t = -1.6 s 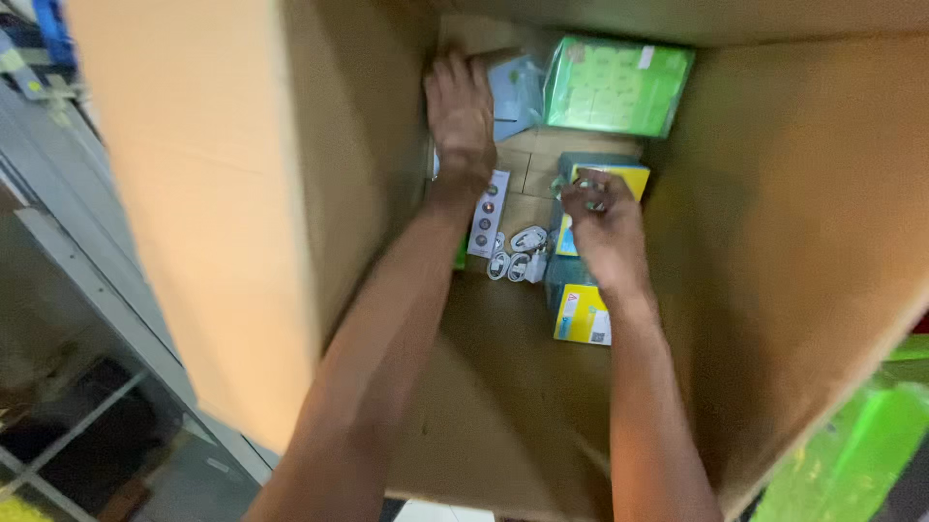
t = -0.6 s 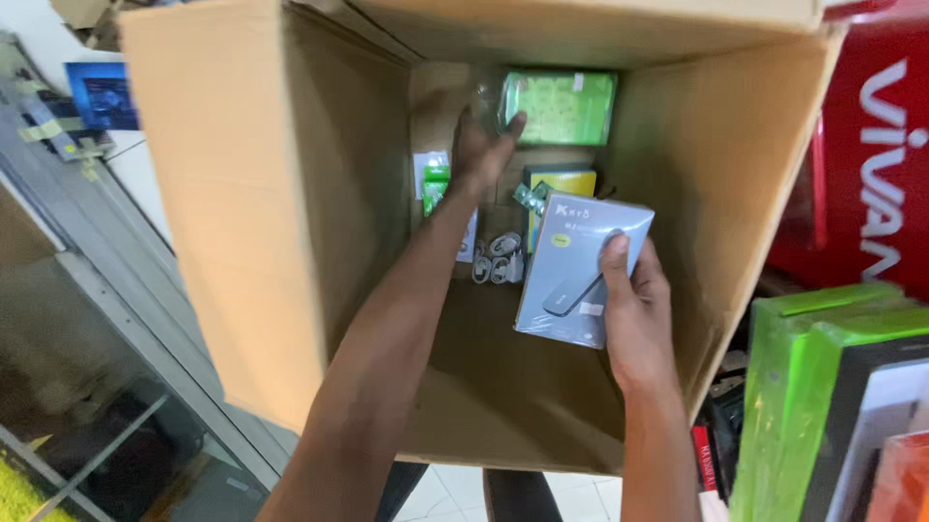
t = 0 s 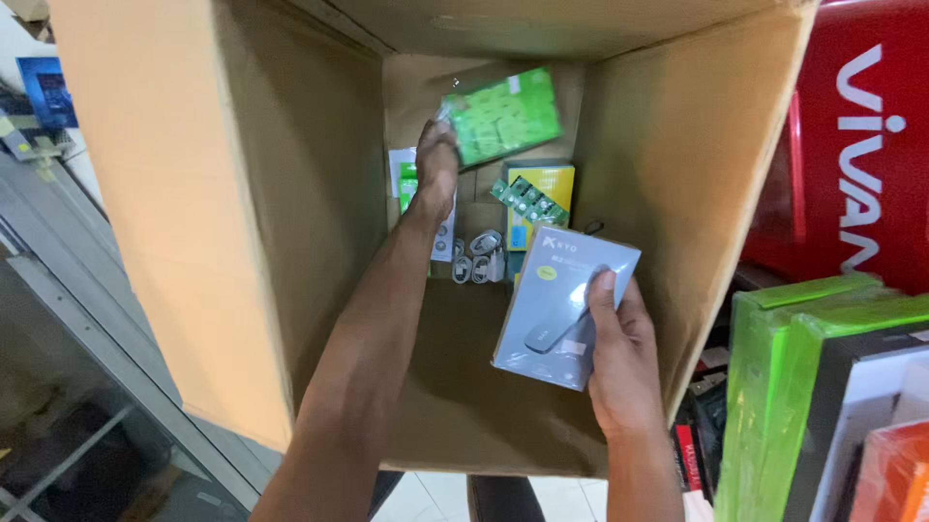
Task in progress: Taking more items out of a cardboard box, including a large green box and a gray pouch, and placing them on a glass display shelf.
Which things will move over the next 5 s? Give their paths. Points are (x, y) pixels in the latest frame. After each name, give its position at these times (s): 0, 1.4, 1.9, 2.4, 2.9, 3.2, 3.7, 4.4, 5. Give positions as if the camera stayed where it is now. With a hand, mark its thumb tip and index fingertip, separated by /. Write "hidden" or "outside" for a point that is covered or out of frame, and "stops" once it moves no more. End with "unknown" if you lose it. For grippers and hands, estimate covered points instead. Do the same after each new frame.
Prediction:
gray Kayo product box: (565, 307) hidden hidden hidden hidden outside outside outside outside

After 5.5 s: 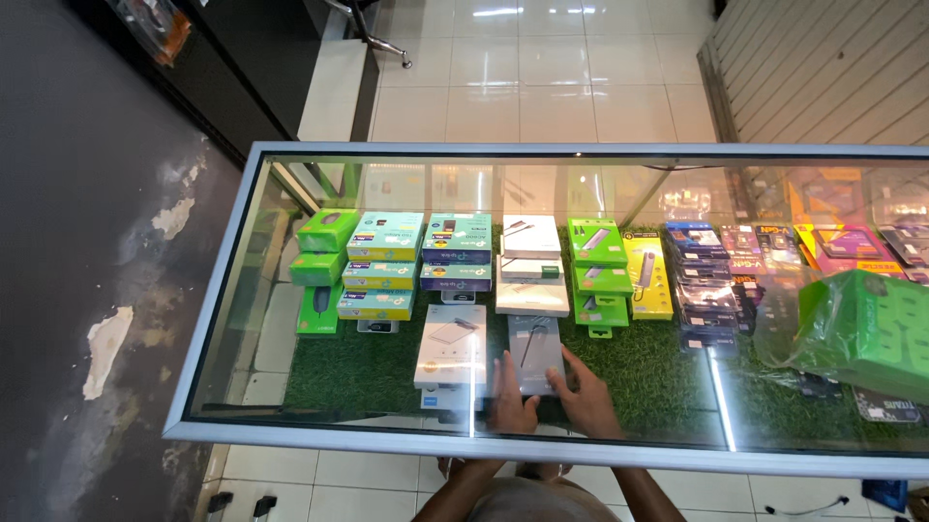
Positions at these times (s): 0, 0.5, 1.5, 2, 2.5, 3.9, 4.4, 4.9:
left hand: (538, 400)/(503, 355) (532, 399)/(503, 360) (555, 442)/(530, 393) (589, 502)/(593, 486) outside outside (589, 466)/(587, 474) (548, 407)/(521, 362)
right hand: (550, 373)/(561, 347) (546, 382)/(558, 358) (549, 427)/(559, 396) (576, 515)/(564, 496) outside outside (607, 478)/(597, 470) (552, 389)/(565, 371)

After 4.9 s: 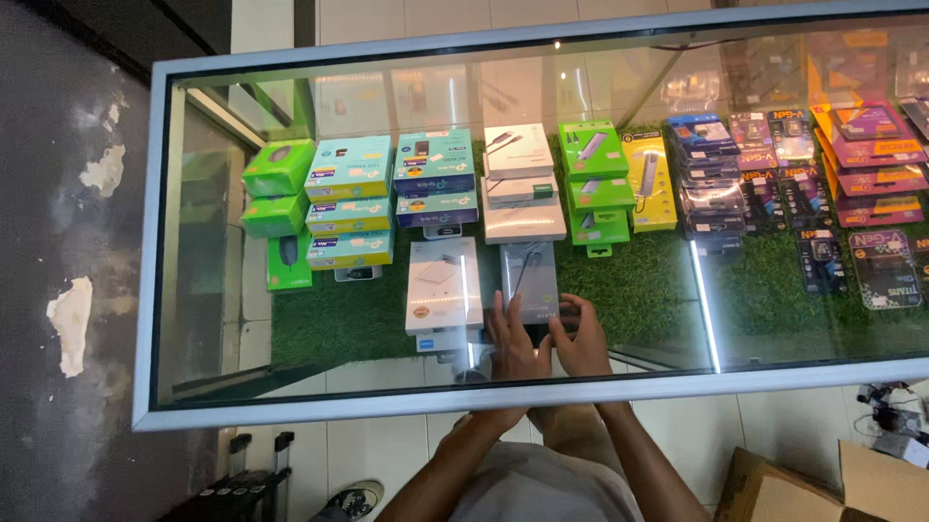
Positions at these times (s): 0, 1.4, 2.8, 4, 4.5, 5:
left hand: (550, 338)/(519, 296) (533, 331)/(494, 298) (543, 323)/(492, 281) (559, 297)/(524, 307) (553, 293)/(514, 301) (544, 290)/(512, 297)
right hand: (553, 318)/(564, 298) (556, 328)/(562, 295) (553, 298)/(557, 279) (571, 289)/(560, 281) stops

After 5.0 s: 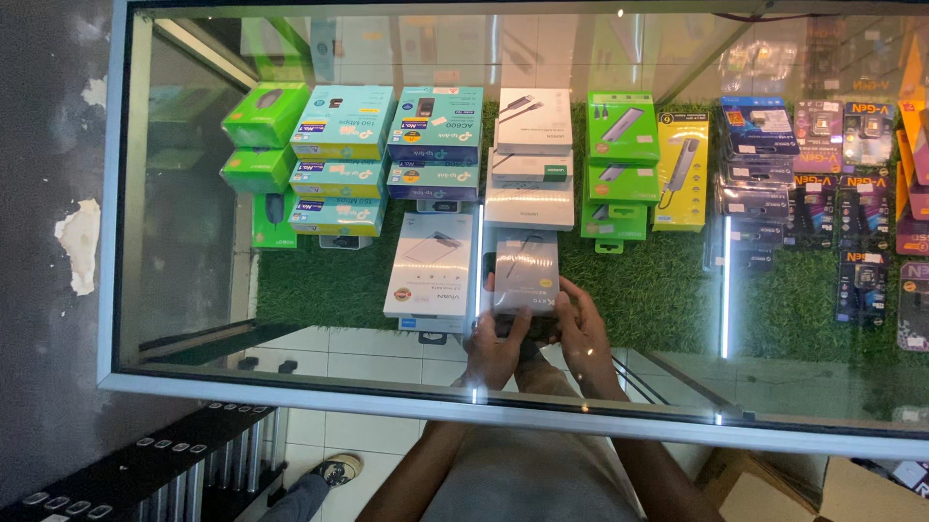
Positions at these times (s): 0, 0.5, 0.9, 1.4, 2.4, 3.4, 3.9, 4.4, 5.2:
gray Kayo product box: (525, 271) (528, 284) (531, 290) (542, 310) (546, 322) (513, 383) (426, 477) (335, 341) (293, 269)
left hand: (535, 296)/(504, 292) (519, 319)/(488, 297) (527, 327)/(494, 299) (543, 331)/(519, 312) (540, 338)/(528, 325) (500, 402)/(486, 414) (426, 509)/(420, 513) (305, 355)/(313, 337) (269, 271)/(293, 271)
right hand: (561, 297)/(557, 280) (556, 322)/(565, 301) (551, 325)/(570, 307) (550, 337)/(559, 324) (556, 331)/(553, 343) (529, 390)/(532, 405) (434, 491)/(439, 484) (356, 358)/(353, 366) (290, 244)/(301, 270)

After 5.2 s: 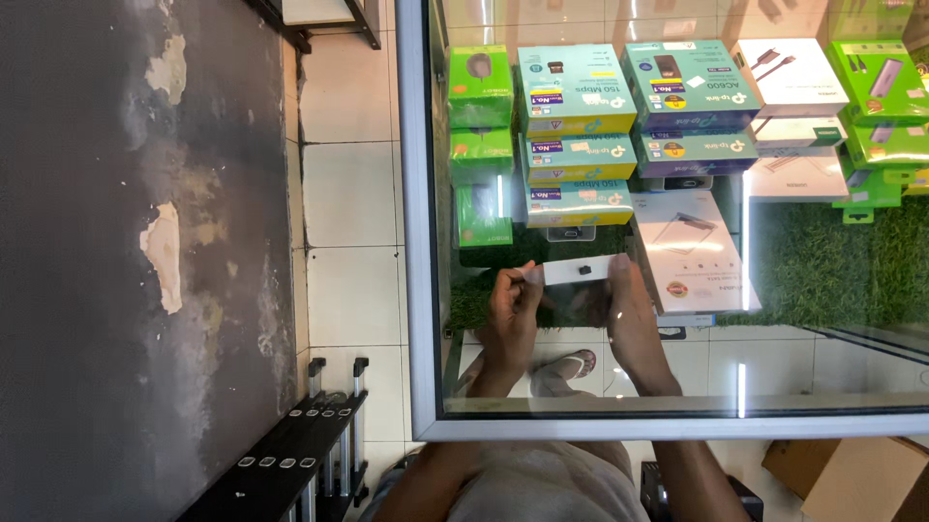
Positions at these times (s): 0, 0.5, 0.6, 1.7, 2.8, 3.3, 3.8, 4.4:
gray Kayo product box: (578, 273) (565, 353) (596, 378) (804, 260) (821, 254) stops
left hand: (533, 277)/(535, 274) (556, 383)/(535, 368) (570, 413)/(566, 396) (792, 322)/(772, 276) (826, 339)/(787, 296) outside outside outside
right hand: (620, 245)/(588, 273) (587, 325)/(564, 314) (614, 380)/(605, 346) (823, 288)/(829, 255) (817, 329)/(842, 278) outside outside outside

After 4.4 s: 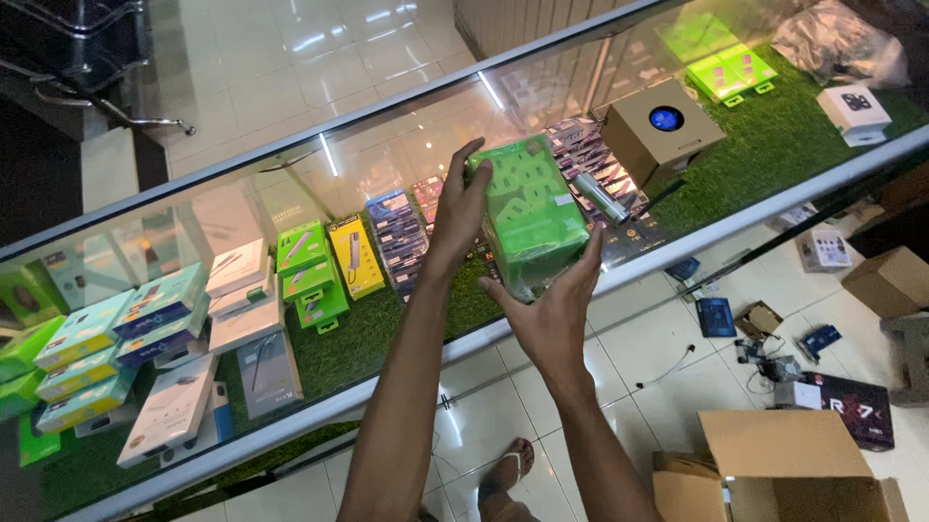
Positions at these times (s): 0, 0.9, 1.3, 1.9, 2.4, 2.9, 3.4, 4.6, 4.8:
large green plastic-wrapped box: (528, 213) (521, 406) outside outside outside outside (399, 474) (340, 417) (338, 386)
left hand: (488, 161)/(479, 139) (415, 418)/(419, 357) outside outside outside outside (354, 515)/(354, 470) (346, 435)/(302, 424) (340, 403)/(301, 396)
right hand: (483, 278)/(601, 217) (479, 499)/(588, 435) outside outside outside outside (397, 521)/(416, 451) (352, 436)/(353, 420) (348, 406)/(371, 375)

